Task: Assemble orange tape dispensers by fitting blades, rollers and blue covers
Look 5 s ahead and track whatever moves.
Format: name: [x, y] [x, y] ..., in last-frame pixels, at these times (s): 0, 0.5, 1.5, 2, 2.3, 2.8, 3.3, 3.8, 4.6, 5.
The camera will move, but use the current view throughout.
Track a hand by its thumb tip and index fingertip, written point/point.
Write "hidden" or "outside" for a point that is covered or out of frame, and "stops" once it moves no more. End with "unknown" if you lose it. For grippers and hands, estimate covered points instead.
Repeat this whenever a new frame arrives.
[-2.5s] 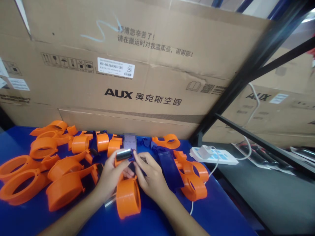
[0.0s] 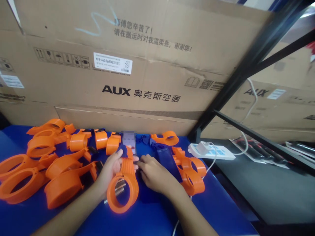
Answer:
orange tape dispenser: [124, 186] [125, 191] [122, 179] [130, 179] [132, 174] [133, 165] [132, 150] [133, 157] [142, 187] [140, 180]
long blue plastic cover: [166, 161] [164, 155] [138, 159] [139, 156] [135, 156] [141, 156] [135, 161] [139, 156] [168, 155] [170, 160]
small blue end cap: [124, 151] [130, 156] [116, 148] [122, 150] [121, 151] [121, 156] hidden hidden hidden hidden
left hand: [123, 148]/[132, 148] [131, 153]/[137, 154] [118, 145]/[130, 143] [123, 151]/[122, 143] [123, 151]/[120, 141] [123, 154]/[122, 138] [127, 156]/[119, 145] [115, 147]/[122, 141] [138, 165]/[138, 154] [137, 166]/[139, 156]
right hand: [144, 170]/[137, 169] [145, 162]/[142, 163] [134, 164]/[130, 152] [136, 159]/[134, 146] [135, 160]/[132, 148] [135, 164]/[137, 144] [135, 166]/[134, 152] [137, 161]/[138, 142] [142, 153]/[139, 149] [147, 151]/[144, 150]

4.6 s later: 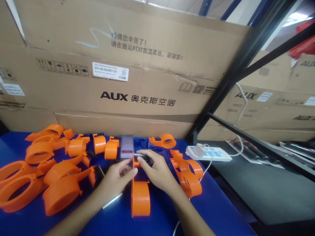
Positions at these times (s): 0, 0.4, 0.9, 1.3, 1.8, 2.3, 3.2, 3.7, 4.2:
orange tape dispenser: [140, 191] [138, 184] [145, 184] [147, 181] [144, 170] [144, 170] [143, 165] stops
orange tape dispenser: [41, 151] [41, 151] [41, 151] [41, 151] [41, 151] [54, 147] [81, 139] [131, 194] [104, 189]
black roller piece: [141, 157] hidden hidden hidden hidden hidden hidden hidden [145, 151]
left hand: [136, 168]/[136, 158] [135, 169]/[137, 160] [139, 177]/[141, 165] [140, 181]/[143, 164] [116, 171]/[121, 156] unknown
right hand: [140, 156]/[136, 153] [145, 154]/[142, 153] [142, 153]/[141, 160] [139, 157]/[135, 153] [142, 152]/[138, 150] [150, 148]/[142, 150] [145, 158]/[141, 146] [141, 158]/[133, 164] [122, 173]/[117, 174]

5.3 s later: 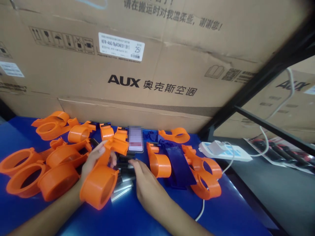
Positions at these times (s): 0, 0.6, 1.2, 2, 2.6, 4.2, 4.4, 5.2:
orange tape dispenser: [100, 180] [104, 180] [126, 199] [121, 201] [121, 198] [100, 187] [111, 189] [125, 201]
metal blade: hidden hidden [149, 154] [150, 154] [144, 152] [118, 142] [125, 145] hidden
black roller piece: hidden hidden hidden hidden hidden [135, 166] [136, 159] [131, 156]
left hand: [107, 146]/[112, 151] [109, 147]/[114, 149] [123, 163]/[124, 150] [123, 159]/[127, 152] [119, 156]/[122, 148] [108, 147]/[110, 161] [117, 150]/[119, 151] [126, 160]/[128, 150]
right hand: [143, 180]/[128, 161] [141, 175]/[130, 163] [153, 155]/[157, 147] [156, 153]/[160, 147] [157, 153]/[152, 148] [138, 168]/[133, 164] [144, 167]/[141, 164] [141, 169]/[134, 164]

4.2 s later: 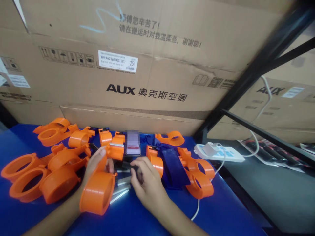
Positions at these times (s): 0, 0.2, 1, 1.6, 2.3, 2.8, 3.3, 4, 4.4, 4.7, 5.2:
orange tape dispenser: [99, 186] [109, 188] [122, 199] [111, 199] [110, 201] [110, 201] [110, 202] [109, 196] [107, 199] [110, 200] [114, 197]
metal blade: [116, 145] [122, 148] hidden hidden hidden hidden hidden hidden hidden hidden hidden
black roller piece: [132, 167] [132, 159] [127, 157] [124, 158] [122, 159] [123, 159] [123, 159] [122, 156] [119, 156] stops
left hand: [107, 150]/[109, 163] [115, 153]/[116, 153] [123, 162]/[125, 153] [122, 157]/[120, 158] [121, 157]/[121, 160] [122, 157]/[121, 160] [122, 157]/[121, 160] [119, 150]/[122, 159] [120, 155]/[122, 158] [121, 156]/[122, 156] [121, 156]/[120, 152]
right hand: [135, 169]/[130, 165] [140, 167]/[137, 164] [137, 169]/[130, 164] [171, 147]/[168, 139] [157, 151]/[158, 143] unknown

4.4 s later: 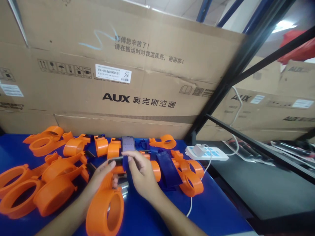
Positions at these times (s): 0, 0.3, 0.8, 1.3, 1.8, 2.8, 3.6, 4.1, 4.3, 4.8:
orange tape dispenser: [106, 205] [108, 206] [113, 203] [113, 202] [119, 203] [116, 203] [117, 203] [117, 203] [113, 209] [112, 209]
small blue end cap: [125, 163] [124, 162] [127, 159] [123, 162] [125, 163] [128, 164] [123, 165] [122, 165] [123, 166] [126, 180]
left hand: [117, 160]/[119, 163] [118, 161]/[119, 161] [118, 161]/[117, 158] [119, 162]/[117, 159] [123, 165]/[121, 160] [122, 165]/[119, 162] [121, 167]/[120, 162] [121, 167]/[119, 160] [122, 169]/[119, 154] [121, 186]/[129, 159]
right hand: [130, 156]/[122, 153] [129, 160]/[123, 152] [130, 161]/[129, 157] [128, 164]/[126, 166] [124, 161]/[126, 169] [131, 164]/[129, 166] [127, 169]/[124, 167] [128, 169]/[121, 162] [130, 166]/[128, 156] [126, 174]/[128, 158]

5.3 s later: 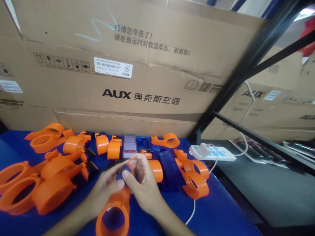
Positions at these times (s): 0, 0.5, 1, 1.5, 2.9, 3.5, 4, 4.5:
orange tape dispenser: [114, 211] [115, 209] [111, 209] [114, 207] [137, 171] [123, 158] [125, 155] [124, 154]
long blue plastic cover: [170, 170] [170, 170] [170, 169] [172, 163] [140, 157] [134, 165] stops
small blue end cap: [123, 174] [122, 173] [116, 169] [111, 166] [117, 155] hidden hidden hidden
left hand: [126, 177]/[131, 159] [125, 176]/[128, 159] [111, 166]/[126, 175] [112, 166]/[129, 174] [120, 154]/[120, 143] [124, 170]/[116, 144] [125, 163]/[114, 151] [124, 162]/[114, 151]
right hand: [126, 171]/[130, 159] [126, 171]/[129, 154] [172, 156]/[177, 156] [175, 145]/[175, 143] [140, 162]/[137, 151] [135, 173]/[134, 152] [134, 172]/[131, 153] [133, 173]/[130, 153]

